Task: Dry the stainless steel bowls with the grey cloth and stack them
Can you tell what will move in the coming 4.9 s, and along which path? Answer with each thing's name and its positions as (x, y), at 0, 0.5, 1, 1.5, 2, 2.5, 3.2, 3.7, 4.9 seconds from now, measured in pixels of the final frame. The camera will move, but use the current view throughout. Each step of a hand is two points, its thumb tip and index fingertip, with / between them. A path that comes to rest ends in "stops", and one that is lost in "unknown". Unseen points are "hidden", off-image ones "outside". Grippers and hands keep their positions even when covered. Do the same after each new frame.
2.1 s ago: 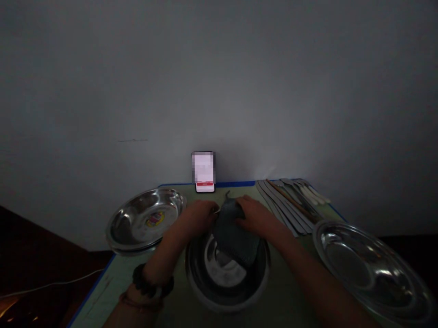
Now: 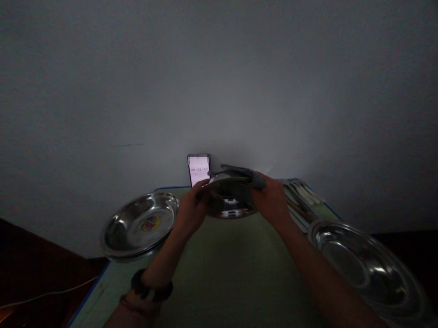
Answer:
grey cloth: (245, 179) (250, 188) (231, 193) (256, 206) (266, 199) (238, 204) (226, 201) (234, 209) (235, 201)
deep stainless steel bowl: (230, 195) (227, 194) (227, 209) (224, 211) (215, 261) (219, 262) stops
left hand: (210, 190)/(213, 182) (204, 185)/(199, 169) (211, 199)/(220, 187) (208, 195)/(215, 188) (214, 216)/(220, 212) (210, 187)/(229, 195) (216, 194)/(201, 174) (213, 207)/(211, 203) (240, 227)/(235, 215)
right hand: (249, 183)/(241, 176) (249, 183)/(241, 184) (241, 196)/(226, 184) (251, 196)/(252, 198) (259, 173)/(254, 182) (243, 176)/(236, 181) (237, 191)/(229, 200) (245, 189)/(243, 200) (240, 187)/(233, 181)

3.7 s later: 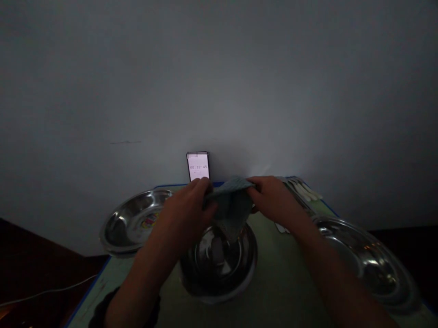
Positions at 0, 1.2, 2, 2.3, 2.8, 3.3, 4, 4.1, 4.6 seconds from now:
grey cloth: (233, 205) (234, 197) (235, 209) (255, 175) (226, 223) (229, 206) (233, 194) (233, 192) (238, 202)
deep stainless steel bowl: (218, 256) (218, 256) (218, 256) (218, 256) (220, 255) (220, 241) (226, 219) (225, 216) (223, 228)
left hand: (212, 203)/(211, 199) (239, 222)/(234, 211) (221, 201)/(214, 201) (214, 218)/(211, 204) (210, 210)/(210, 213) (216, 203)/(220, 203) (210, 188)/(206, 195) (209, 186)/(204, 194) (215, 191)/(215, 194)
right hand: (244, 185)/(241, 197) (239, 183)/(232, 177) (239, 195)/(235, 189) (253, 174)/(254, 167) (228, 222)/(223, 197) (232, 207)/(229, 208) (238, 184)/(236, 173) (237, 182)/(234, 174) (233, 191)/(233, 194)

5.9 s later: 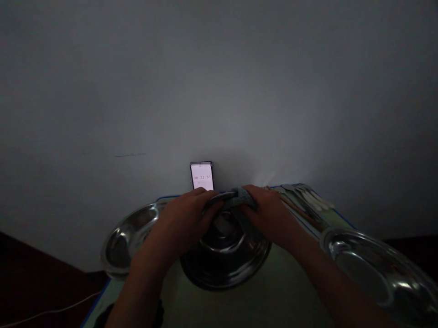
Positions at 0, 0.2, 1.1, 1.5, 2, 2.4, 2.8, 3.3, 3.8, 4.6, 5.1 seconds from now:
grey cloth: (244, 206) (244, 202) (243, 207) (242, 210) (242, 212) (245, 208) (254, 214) (250, 223) (253, 216) (258, 229) (256, 203)
deep stainless steel bowl: (225, 241) (224, 234) (218, 239) (218, 247) (222, 244) (214, 215) (233, 237) (227, 263) (227, 243) (236, 269) (228, 222)
left hand: (221, 204)/(224, 203) (215, 196)/(216, 199) (218, 195)/(217, 197) (221, 200)/(216, 210) (221, 195)/(218, 204) (198, 177)/(199, 176) (215, 199)/(209, 205) (223, 206)/(218, 217) (210, 187)/(199, 203) (230, 212)/(219, 226) (204, 181)/(195, 200)
right hand: (238, 203)/(235, 202) (238, 196)/(238, 196) (238, 200)/(235, 202) (239, 203)/(234, 187) (238, 194)/(240, 194) (250, 184)/(252, 186) (246, 196)/(247, 193) (238, 208)/(240, 204) (244, 190)/(249, 189) (240, 214)/(240, 209) (253, 179)/(255, 182)

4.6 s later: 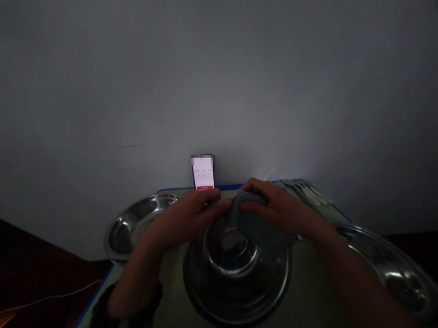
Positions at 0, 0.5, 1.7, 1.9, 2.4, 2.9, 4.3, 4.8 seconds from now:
grey cloth: (259, 221) (257, 195) (252, 220) (251, 219) (256, 201) (254, 217) (262, 220) (260, 208)
deep stainless steel bowl: (237, 260) (228, 213) (228, 251) (224, 248) (220, 208) (238, 242) (244, 244) (235, 228)
left hand: (231, 204)/(220, 217) (204, 173)/(195, 192) (228, 197)/(220, 212) (222, 192)/(211, 207) (197, 173)/(188, 194) (229, 207)/(220, 214) (233, 197)/(225, 211) (218, 184)/(209, 202)
right hand: (240, 206)/(240, 202) (255, 171)/(256, 175) (237, 195)/(242, 199) (239, 190)/(242, 195) (260, 169)/(258, 177) (239, 199)/(242, 201) (244, 193)/(248, 199) (250, 180)/(252, 185)

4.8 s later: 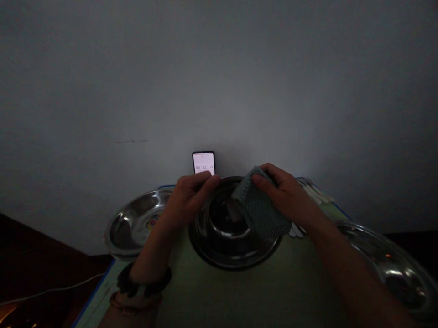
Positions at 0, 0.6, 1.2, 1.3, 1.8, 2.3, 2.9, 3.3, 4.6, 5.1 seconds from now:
grey cloth: (260, 204) (259, 212) (257, 205) (257, 197) (266, 194) (261, 219) (257, 202) (265, 206) (261, 203) (262, 200)
deep stainless steel bowl: (235, 223) (241, 238) (235, 226) (230, 211) (233, 196) (238, 246) (223, 199) (234, 219) stops
left hand: (219, 179)/(210, 197) (225, 188)/(220, 205) (218, 183)/(208, 200) (205, 173)/(198, 191) (204, 172)/(199, 190) (230, 197)/(222, 209) (195, 168)/(190, 184) (213, 184)/(211, 201) (217, 179)/(209, 192) (215, 185)/(224, 176)
right hand: (251, 176)/(252, 181) (247, 185)/(256, 193) (248, 178)/(251, 183) (256, 169)/(256, 176) (265, 163)/(267, 173) (241, 195)/(245, 199) (254, 176)/(259, 181) (256, 180)/(264, 185) (254, 174)/(257, 179) (257, 173)/(259, 178)

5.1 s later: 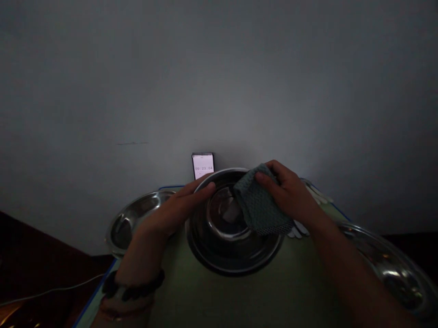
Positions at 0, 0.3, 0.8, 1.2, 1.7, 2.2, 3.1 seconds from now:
grey cloth: (261, 201) (256, 194) (243, 181) (243, 179) (244, 188) (236, 195) (221, 207)
deep stainless steel bowl: (234, 221) (230, 210) (217, 172) (216, 171) (214, 178) (237, 199) (239, 215)
left hand: (214, 187)/(223, 178) (212, 176)/(219, 169) (190, 163)/(199, 162) (188, 163)/(199, 161) (191, 164)/(200, 163) (215, 180)/(220, 177) (210, 206)/(225, 204)
right hand: (256, 174)/(258, 179) (258, 168)/(259, 174) (263, 166)/(251, 171) (259, 164)/(244, 168) (257, 173)/(251, 172) unknown

